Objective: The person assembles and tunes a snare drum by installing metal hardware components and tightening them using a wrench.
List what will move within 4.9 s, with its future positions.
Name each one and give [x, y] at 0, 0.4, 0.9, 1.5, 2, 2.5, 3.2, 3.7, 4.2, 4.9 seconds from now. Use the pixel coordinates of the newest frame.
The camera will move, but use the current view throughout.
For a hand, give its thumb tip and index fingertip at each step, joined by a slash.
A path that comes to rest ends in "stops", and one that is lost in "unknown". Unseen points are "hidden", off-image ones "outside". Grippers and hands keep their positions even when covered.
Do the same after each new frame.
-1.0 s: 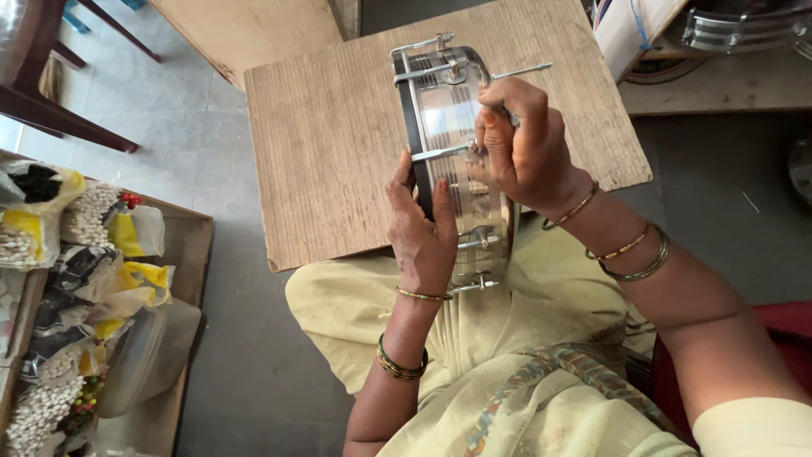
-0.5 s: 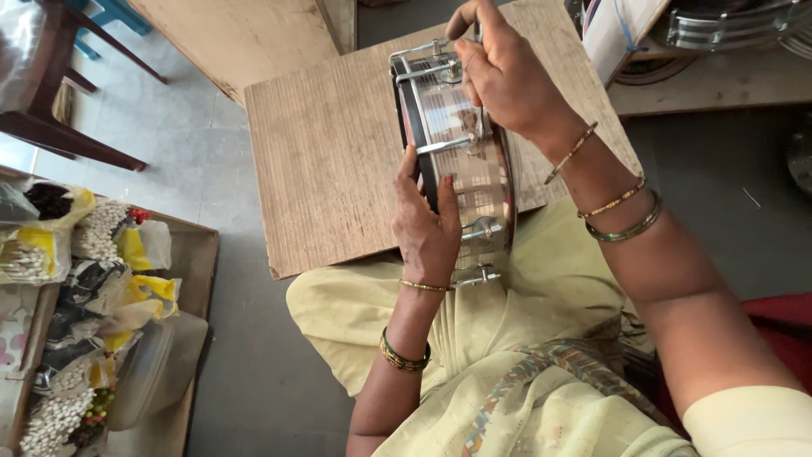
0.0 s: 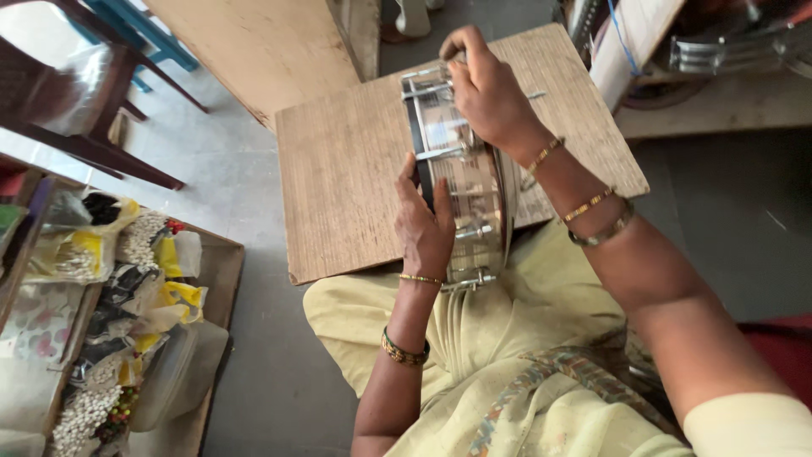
chrome snare drum: [459, 175] [467, 182] [475, 185] [472, 181] [467, 168] [470, 170] [475, 164] [473, 171] [475, 167] [475, 160]
small steel wrench: [464, 99] [471, 103] [489, 115] [515, 120] [521, 155] [494, 106] [519, 103] [512, 98] [546, 114] [521, 106]
left hand: [441, 178]/[408, 151] [434, 134]/[395, 115] [450, 132]/[420, 104] [445, 127]/[417, 96] [467, 127]/[452, 138] [473, 130]/[454, 152] stops
right hand: [453, 62]/[452, 52] [456, 73]/[456, 64] [474, 86]/[470, 83] [508, 107]/[509, 93] [513, 145]/[531, 127] [483, 75]/[477, 64] [512, 86]/[511, 69] [506, 59]/[500, 46] [539, 102]/[546, 86] [514, 92]/[518, 76]

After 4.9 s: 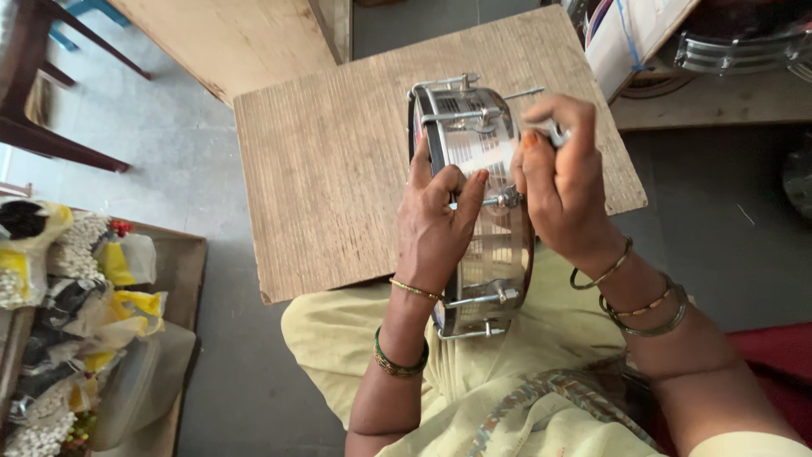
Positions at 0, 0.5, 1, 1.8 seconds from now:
chrome snare drum: [480, 207] [480, 231] [481, 232] [480, 248]
small steel wrench: [538, 152] [504, 149] [511, 153] [506, 180]
left hand: [483, 176]/[459, 199] [482, 182]/[462, 198] [483, 184]/[463, 197] [489, 211]/[470, 217]
right hand: [530, 135]/[536, 117] [490, 115]/[486, 102] [494, 121]/[489, 112] [491, 151]/[485, 140]

